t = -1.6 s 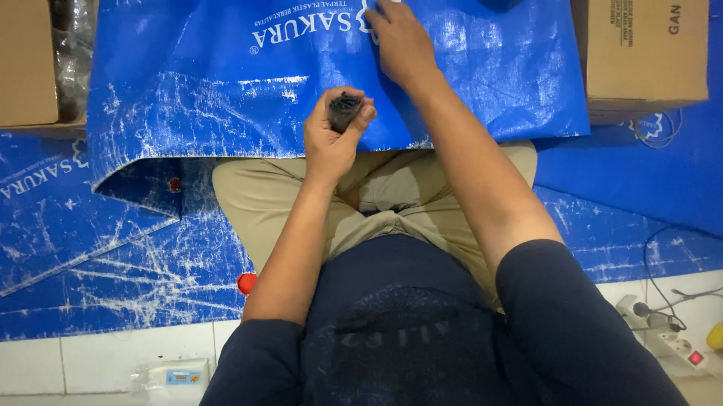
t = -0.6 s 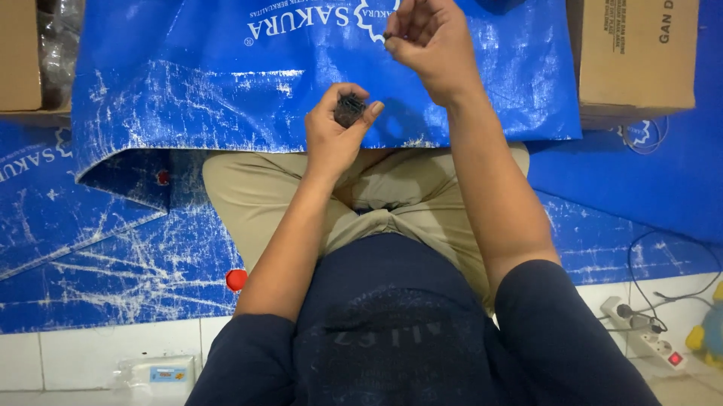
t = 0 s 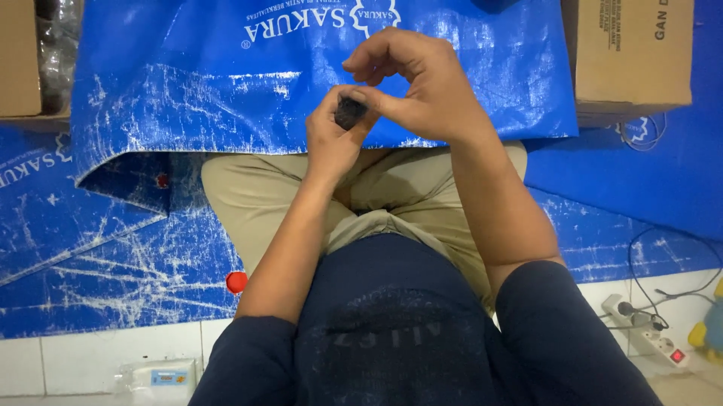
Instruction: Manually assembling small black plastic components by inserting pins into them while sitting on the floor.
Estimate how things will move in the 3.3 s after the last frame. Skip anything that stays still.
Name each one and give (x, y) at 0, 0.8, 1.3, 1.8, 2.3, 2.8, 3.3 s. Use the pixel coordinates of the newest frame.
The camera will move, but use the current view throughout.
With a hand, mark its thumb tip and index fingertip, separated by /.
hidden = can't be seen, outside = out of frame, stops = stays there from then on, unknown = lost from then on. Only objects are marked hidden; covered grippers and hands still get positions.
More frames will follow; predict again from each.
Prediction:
small clear packet of black pins: (349, 112) (379, 80) (400, 71) (400, 69) (406, 68) stops
left hand: (376, 110)/(364, 99) (388, 97)/(385, 65) (423, 87)/(408, 38) (428, 71)/(422, 53) (430, 70)/(424, 47) (433, 67)/(423, 55) (431, 71)/(428, 59)
right hand: (356, 96)/(356, 68) (382, 116)/(395, 42) (406, 101)/(443, 40) outside outside outside outside

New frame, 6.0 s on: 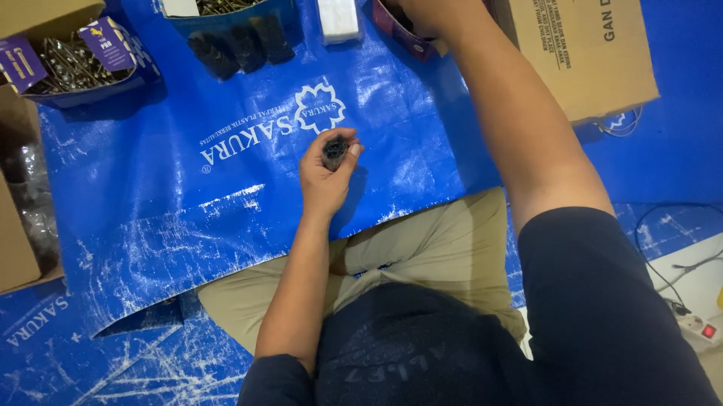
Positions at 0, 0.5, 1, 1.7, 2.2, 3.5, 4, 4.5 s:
small clear packet of black pins: (334, 152) (333, 157) (341, 171) (335, 195) (334, 198) (306, 225) (312, 205) (314, 202)
pinch of small black pins: hidden hidden hidden (380, 116) hidden (363, 110) (313, 175) hidden
left hand: (356, 145)/(353, 134) (355, 147)/(352, 145) (361, 164)/(357, 160) (355, 188)/(351, 181) (355, 197)/(346, 185) (334, 218)/(322, 214) (341, 202)/(319, 177) (344, 199)/(325, 180)

